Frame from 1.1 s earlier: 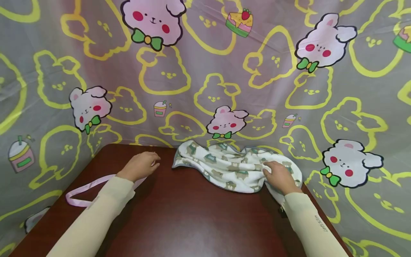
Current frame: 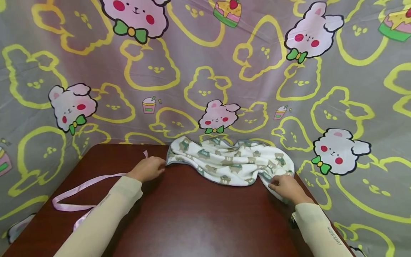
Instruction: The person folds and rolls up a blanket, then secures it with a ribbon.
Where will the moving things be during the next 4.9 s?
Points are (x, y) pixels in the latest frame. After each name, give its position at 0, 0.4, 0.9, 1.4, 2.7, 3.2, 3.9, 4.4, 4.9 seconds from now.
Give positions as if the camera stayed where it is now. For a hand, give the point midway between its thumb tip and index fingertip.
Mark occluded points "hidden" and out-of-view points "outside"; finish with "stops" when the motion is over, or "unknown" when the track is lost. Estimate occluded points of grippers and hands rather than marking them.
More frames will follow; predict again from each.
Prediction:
white bear-print blanket: (230, 163) (229, 162) (230, 162) (231, 162) (226, 166) (227, 163) (222, 171) (220, 170) (215, 161)
left hand: (164, 168) (168, 167) (171, 166) (170, 163) (144, 160) (131, 161) (114, 169) (113, 158) (122, 134)

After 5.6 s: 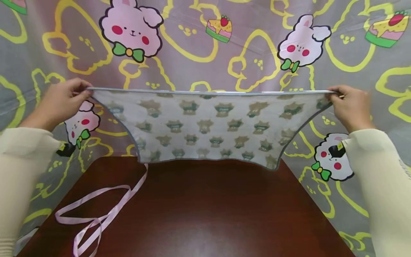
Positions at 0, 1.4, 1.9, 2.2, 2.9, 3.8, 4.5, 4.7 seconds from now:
white bear-print blanket: (209, 127) (211, 210) (211, 212) (211, 210) (211, 209) (212, 205) stops
left hand: (92, 92) (104, 180) (118, 184) (128, 178) (135, 181) (138, 172) (142, 176) (143, 175)
right hand: (330, 93) (313, 174) (302, 187) (293, 185) (289, 190) (289, 184) (284, 186) (284, 186)

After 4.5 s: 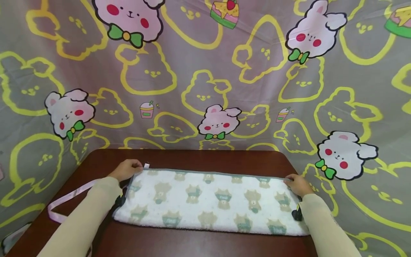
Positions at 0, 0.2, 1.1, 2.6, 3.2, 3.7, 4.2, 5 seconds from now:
left hand: (141, 169) (142, 169) (142, 163) (135, 176) (135, 166) (131, 173) (129, 172) (127, 177)
right hand: (286, 181) (286, 181) (287, 182) (294, 189) (297, 196) (293, 189) stops

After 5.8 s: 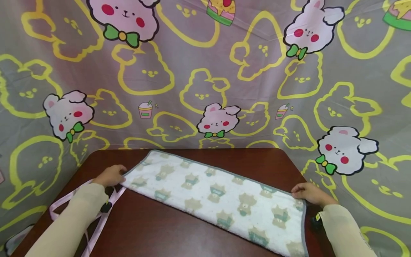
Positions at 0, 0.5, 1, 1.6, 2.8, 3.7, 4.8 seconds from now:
left hand: (125, 176) (147, 175) (189, 188) (232, 206) (279, 242) outside (289, 249)

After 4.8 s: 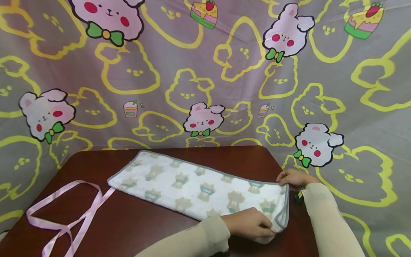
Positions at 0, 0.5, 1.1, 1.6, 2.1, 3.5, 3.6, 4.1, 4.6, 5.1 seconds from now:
white bear-print blanket: (200, 191) (203, 192) (206, 194) (205, 192) (204, 191) (210, 192) (215, 204) (214, 195) (210, 188) (200, 185)
left hand: (269, 236) (272, 232) (274, 224) (255, 184) (259, 197) (268, 182) (259, 175) (227, 163) (202, 160) (175, 158)
right hand: (279, 184) (281, 177) (288, 171) (284, 163) (281, 164) (285, 150) (280, 147) (255, 136) (232, 131) (209, 133)

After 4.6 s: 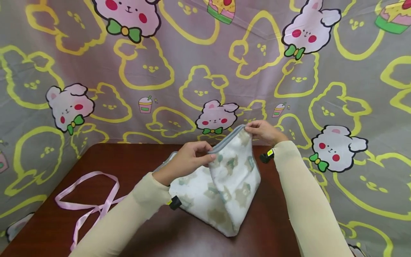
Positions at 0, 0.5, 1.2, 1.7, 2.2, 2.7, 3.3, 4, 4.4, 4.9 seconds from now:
white bear-print blanket: (222, 186) (210, 181) (198, 185) (189, 184) (187, 185) (186, 187) (192, 188) (194, 187) stops
left hand: (215, 158) (187, 154) (161, 166) (149, 169) (145, 169) (144, 173) (141, 177) (147, 177) stops
right hand: (245, 130) (221, 130) (198, 137) (185, 139) (179, 140) (179, 145) (204, 154) (231, 169) (234, 171) (231, 174)

